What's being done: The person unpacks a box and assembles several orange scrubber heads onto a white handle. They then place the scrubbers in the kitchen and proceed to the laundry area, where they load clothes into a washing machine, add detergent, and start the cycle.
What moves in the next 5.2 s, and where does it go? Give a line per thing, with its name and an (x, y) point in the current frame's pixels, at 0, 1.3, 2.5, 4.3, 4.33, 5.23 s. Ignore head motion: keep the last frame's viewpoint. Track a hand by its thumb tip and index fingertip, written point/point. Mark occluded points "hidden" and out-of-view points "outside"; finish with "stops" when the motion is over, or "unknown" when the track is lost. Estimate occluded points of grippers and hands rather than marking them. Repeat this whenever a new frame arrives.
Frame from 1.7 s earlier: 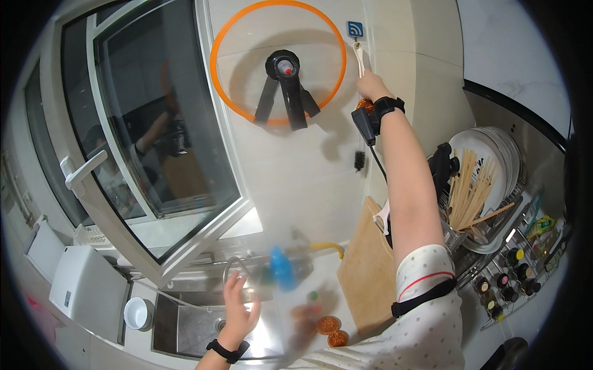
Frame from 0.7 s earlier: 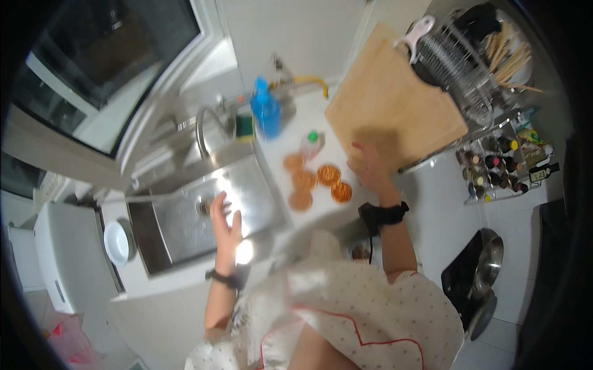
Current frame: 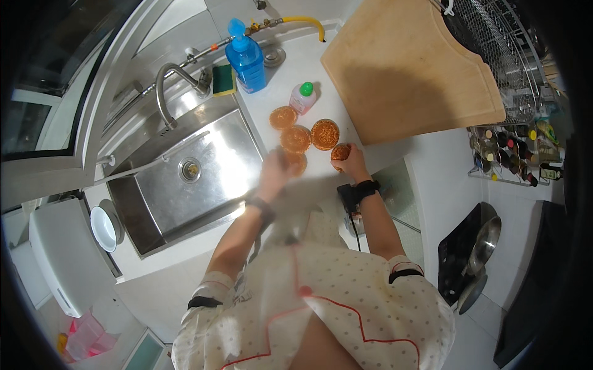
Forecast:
pair of orange scrubber heads: (333, 143) (314, 143) (323, 197) outside outside outside
bunch of three orange scrubber heads: (293, 141) (289, 133) (307, 177) outside outside outside
left hand: (294, 166)/(280, 151) (292, 147)/(286, 138) (287, 163)/(301, 160) outside outside outside
right hand: (332, 161)/(348, 147) (318, 140)/(311, 133) (325, 196)/(317, 184) outside outside outside

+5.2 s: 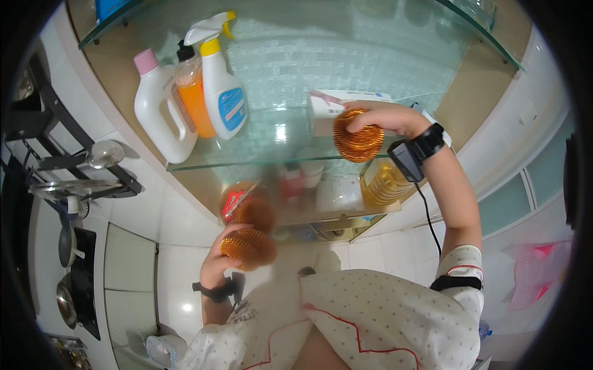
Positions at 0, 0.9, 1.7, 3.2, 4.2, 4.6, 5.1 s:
pair of orange scrubber heads: (358, 135) (279, 105) (256, 111) (296, 112) stops
bunch of three orange scrubber heads: (248, 246) (217, 241) (237, 232) (250, 125) (211, 137) (246, 119) (267, 94)
left hand: (241, 262)/(250, 228) (206, 259)/(221, 224) (231, 254)/(243, 216) (243, 131)/(244, 108) (202, 136)/(201, 124) (242, 116)/(245, 102) (286, 140)/(273, 110)
right hand: (348, 128)/(337, 121) (283, 112)/(282, 90) (282, 120)/(269, 108) (271, 120)/(270, 90) (260, 84)/(275, 71) (264, 105)/(263, 89) (312, 76)/(322, 75)

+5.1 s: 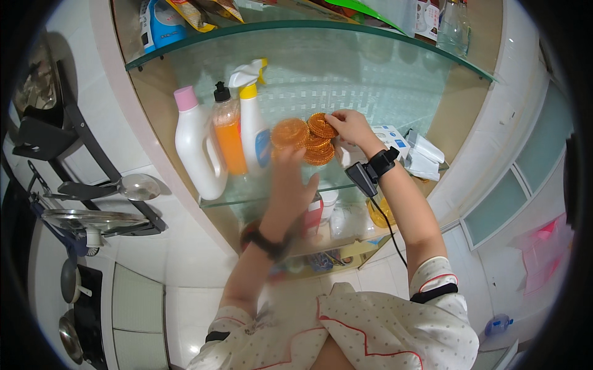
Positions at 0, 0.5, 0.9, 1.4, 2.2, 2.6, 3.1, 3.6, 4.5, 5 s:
left hand: (314, 175)/(303, 150) (325, 198)/(321, 175) (373, 250)/(379, 237) (428, 278)/(432, 275) (460, 258)/(457, 262) (456, 234)/(453, 235) (445, 211)/(443, 215) (438, 167)/(436, 171) (390, 148)/(389, 154) (359, 102)/(358, 105)
right hand: (328, 118)/(333, 116) (350, 140)/(358, 122) (426, 275)/(429, 267) (441, 345)/(443, 340) (483, 283)/(480, 284) (492, 241)/(489, 243) (481, 210)/(480, 212) (465, 167)/(463, 168) (401, 118)/(401, 119) (409, 131)/(410, 132)

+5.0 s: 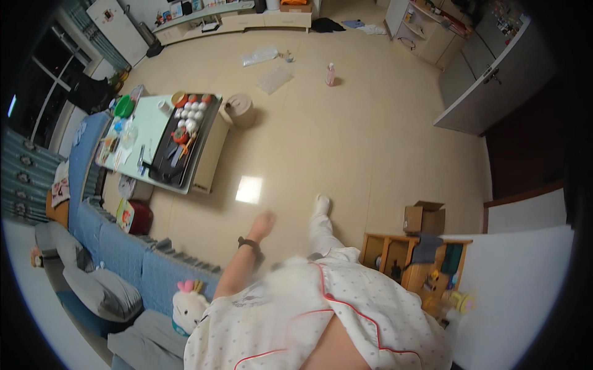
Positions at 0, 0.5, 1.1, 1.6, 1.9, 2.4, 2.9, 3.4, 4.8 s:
bundle of black, blue and white clothes: (349, 26) (349, 26) (349, 26) (349, 26) (349, 26) (349, 26) (349, 26) (353, 23) (332, 37)
left hand: (274, 216)/(272, 216) (245, 191)/(244, 196) (308, 68)/(306, 72) (316, 52)/(313, 55) (324, 35)/(321, 38) (340, 13)/(338, 15) (350, 45)/(352, 47) (324, 61)/(325, 63) (336, 75)/(337, 75)
right hand: (372, 284)/(375, 284) (357, 124)/(355, 124) (407, 166)/(407, 167) (399, 62)/(399, 64) (391, 42)/(390, 44) (390, 26)/(390, 28) (369, 29)/(371, 29) (361, 28)/(362, 28) (339, 40)/(337, 37)

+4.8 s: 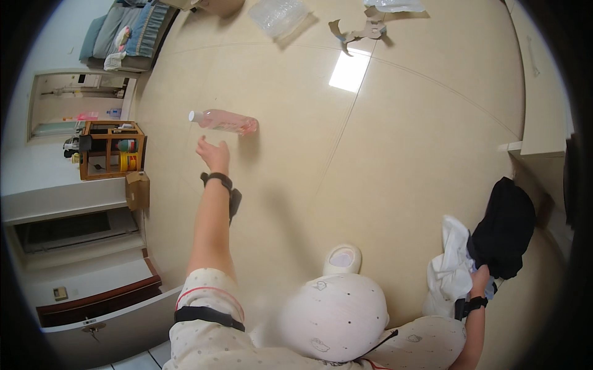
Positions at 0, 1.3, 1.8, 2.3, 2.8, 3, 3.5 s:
bundle of black, blue and white clothes: (480, 252) (478, 261) (466, 246) (493, 304) hidden hidden hidden
pink detergent bottle with white cap: (225, 121) (226, 126) (307, 158) (503, 322) hidden hidden hidden
left hand: (221, 141)/(202, 137) (223, 123)/(211, 129) (291, 165)/(280, 149) (458, 329)/(491, 289) unknown
right hand: (467, 269)/(478, 269) (460, 282)/(471, 286) (453, 274)/(461, 271) (498, 349)/(513, 339) unknown

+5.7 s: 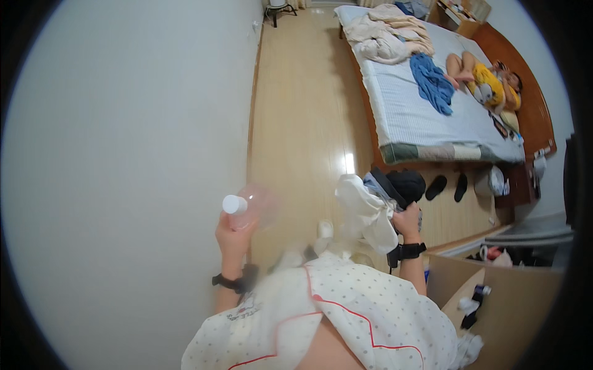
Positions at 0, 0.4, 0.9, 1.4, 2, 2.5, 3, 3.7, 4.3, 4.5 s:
bundle of black, blue and white clothes: (380, 202) (368, 178) (405, 135) (306, 50) (321, 44) (294, 17) (260, 2) (279, 10) (306, 17) (315, 20)
pink detergent bottle with white cap: (250, 206) (241, 255) (313, 121) (254, 59) (287, 24) (284, 23) (282, 21) (286, 21) (301, 21) (304, 21)
left hand: (254, 221)/(237, 205) (254, 266)/(230, 257) (313, 138)/(294, 129) (258, 58)/(252, 59) (289, 24)/(285, 24) (286, 23)/(281, 23) (285, 22)/(280, 21) (289, 22)/(285, 21) (303, 21)/(299, 20) (305, 21)/(302, 20)
right hand: (389, 205)/(395, 198) (386, 188)/(392, 170) (407, 146)/(410, 138) (316, 50)/(315, 44) (323, 43)/(327, 43) (297, 18)/(295, 17) outside (282, 11)/(280, 10) (310, 18)/(310, 18) (319, 21)/(319, 20)

